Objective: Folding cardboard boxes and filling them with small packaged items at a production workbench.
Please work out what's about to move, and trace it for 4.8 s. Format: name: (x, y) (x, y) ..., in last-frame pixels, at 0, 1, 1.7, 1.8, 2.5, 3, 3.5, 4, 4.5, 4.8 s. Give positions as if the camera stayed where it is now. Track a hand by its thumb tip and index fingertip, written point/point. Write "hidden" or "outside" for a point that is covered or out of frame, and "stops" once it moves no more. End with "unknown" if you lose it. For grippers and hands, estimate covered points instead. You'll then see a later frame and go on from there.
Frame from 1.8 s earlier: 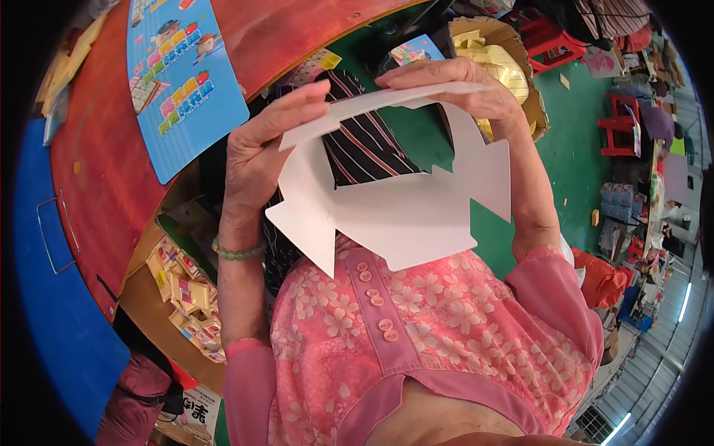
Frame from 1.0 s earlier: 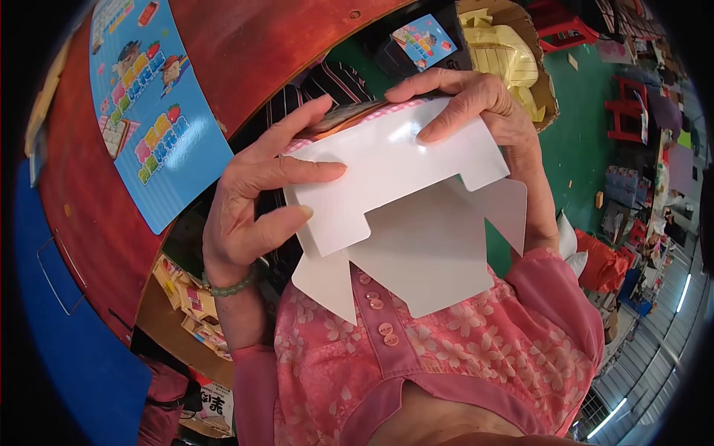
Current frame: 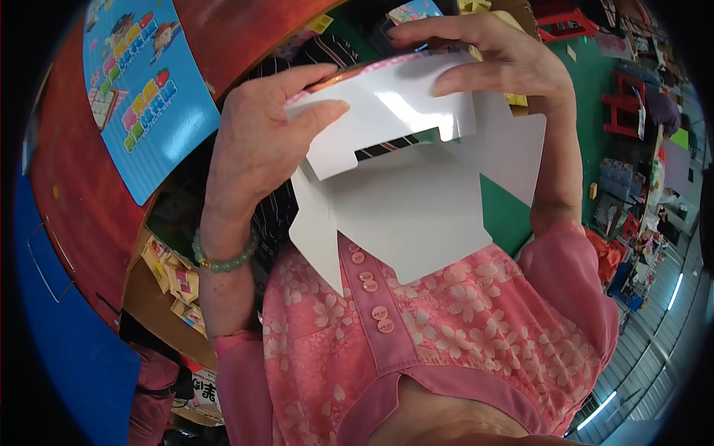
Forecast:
left hand: (339, 104)/(333, 76) (319, 191)/(275, 80) (359, 143)/(281, 75) (357, 138)/(281, 75) (363, 151)/(322, 90) (366, 164)/(322, 87) (360, 144)/(322, 84) (358, 153)/(320, 86) (359, 146)/(314, 82) (360, 135)/(285, 70)
right hand: (448, 80)/(404, 29) (394, 55)/(391, 67) (386, 57)/(382, 67) (384, 55)/(381, 65) (414, 141)/(321, 54) (415, 125)/(323, 71) (418, 135)/(336, 65) (416, 132)/(332, 68) (408, 129)/(330, 70) (405, 125)/(334, 66)

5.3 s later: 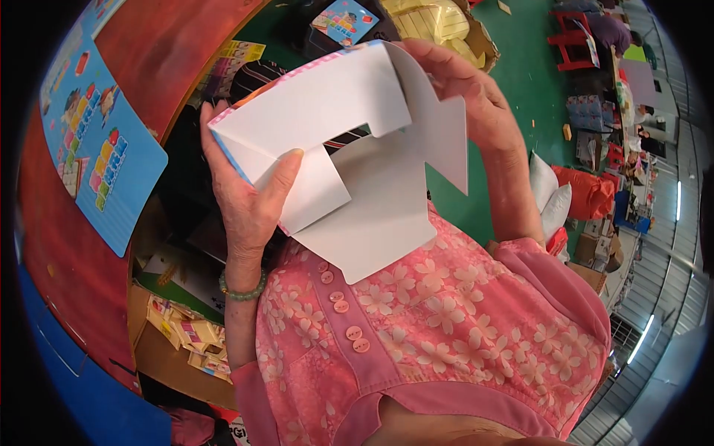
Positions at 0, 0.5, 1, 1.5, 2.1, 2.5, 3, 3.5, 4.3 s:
white and blue printed cardboard box: (351, 154) (331, 148) (318, 148) (320, 153) (326, 149) (328, 145) (327, 139) (331, 138) (307, 146)
left hand: (296, 155)/(209, 106) (290, 150)/(206, 110) (284, 147)/(204, 112) (279, 136)/(196, 95) (287, 142)/(236, 89) (309, 121)/(264, 73) (314, 123)/(266, 69) (320, 123)/(274, 67) (327, 57)/(323, 45)
right hand: (463, 90)/(408, 43) (380, 123)/(370, 72) (355, 129)/(351, 92) (356, 127)/(349, 93) (370, 106)/(368, 85) (371, 102)/(372, 92) (330, 88)/(355, 107) (328, 64)/(359, 93) (330, 74)/(339, 99)

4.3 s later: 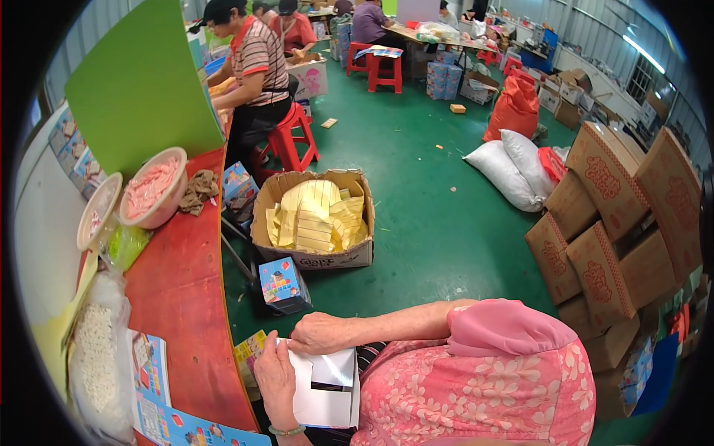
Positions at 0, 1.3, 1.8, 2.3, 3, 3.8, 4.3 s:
white and blue printed cardboard box: (320, 379) (315, 380) (319, 383) (327, 386) (316, 396) (305, 387) (313, 382)
left hand: (280, 342)/(274, 333) (279, 343)/(280, 341) (281, 345)/(283, 346) (278, 344)/(267, 338) (287, 420)/(263, 412) (336, 413)/(283, 410) (331, 404)/(288, 409)
right hand: (290, 346)/(309, 345) (326, 356)/(326, 354) (337, 359)/(334, 359) (355, 350)/(328, 343) (359, 378)/(352, 376) (336, 359)/(336, 358) (335, 355)/(317, 330)

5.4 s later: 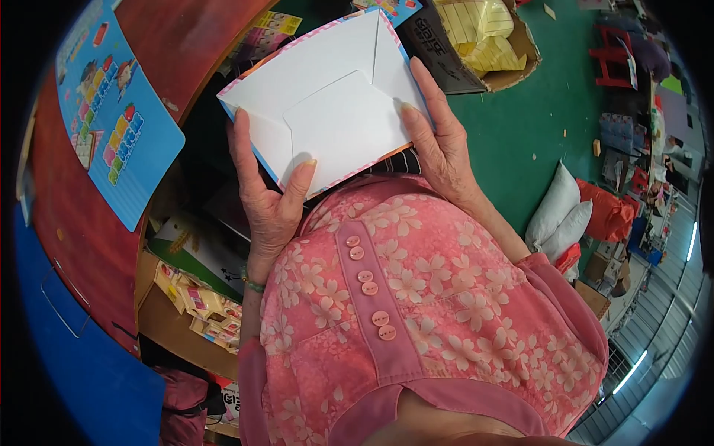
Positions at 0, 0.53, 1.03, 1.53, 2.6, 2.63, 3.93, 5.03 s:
white and blue printed cardboard box: (329, 103) (321, 108) (319, 123) (322, 134) (333, 139) (333, 139) (332, 132) (327, 131)
left hand: (301, 161)/(238, 112) (288, 171)/(290, 156) (283, 180)/(296, 167) (293, 178)/(301, 175) (303, 179)/(313, 179) (303, 179)/(313, 179) (299, 165)/(308, 170) (293, 178)/(296, 189)
right hand: (402, 114)/(411, 65) (383, 127)/(386, 122) (381, 146)/(383, 147) (380, 152)/(385, 161) (387, 158)/(389, 165) (388, 158)/(392, 167) (381, 146)/(409, 173) (373, 170)/(371, 148)

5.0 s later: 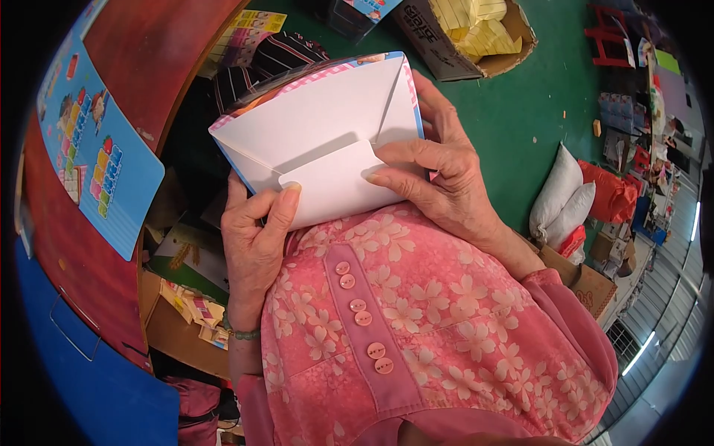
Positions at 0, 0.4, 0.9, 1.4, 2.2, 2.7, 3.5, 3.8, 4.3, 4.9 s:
white and blue printed cardboard box: (324, 139) (323, 140) (321, 142) (329, 150) (331, 145) (338, 133) (334, 133) (334, 137) (326, 131) (314, 132)
left hand: (291, 192)/(296, 202) (296, 194)/(304, 195) (300, 200)/(306, 204) (305, 204)/(309, 212) (299, 186)/(308, 189) (308, 167)/(303, 183) (318, 170)/(301, 190) (317, 172)/(299, 192) (305, 168)/(287, 183) (303, 198)/(214, 144)
right hand: (377, 181)/(373, 157) (388, 179)/(389, 172) (388, 173)/(388, 170) (390, 179)/(394, 180) (380, 164)/(394, 173) (391, 159)/(405, 144) (390, 153)/(432, 82) (392, 156)/(429, 84) (383, 159)/(419, 77) (363, 179)/(393, 78)

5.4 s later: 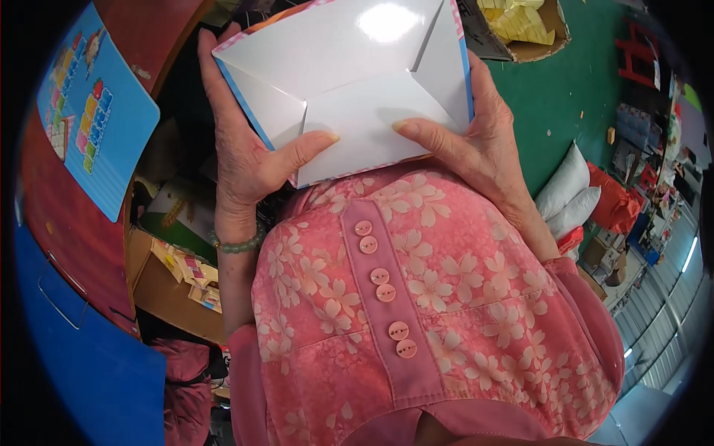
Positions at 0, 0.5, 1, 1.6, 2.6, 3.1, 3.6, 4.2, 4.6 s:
white and blue printed cardboard box: (351, 84) (353, 79) (371, 102) (661, 130) hidden hidden hidden hidden hidden
left hand: (322, 129)/(211, 33) (322, 110)/(216, 34) (342, 128)/(238, 38) unknown
right hand: (400, 125)/(435, 42) (411, 93)/(437, 37) (445, 113)/(420, 74) (665, 229)/(679, 150) outside unknown

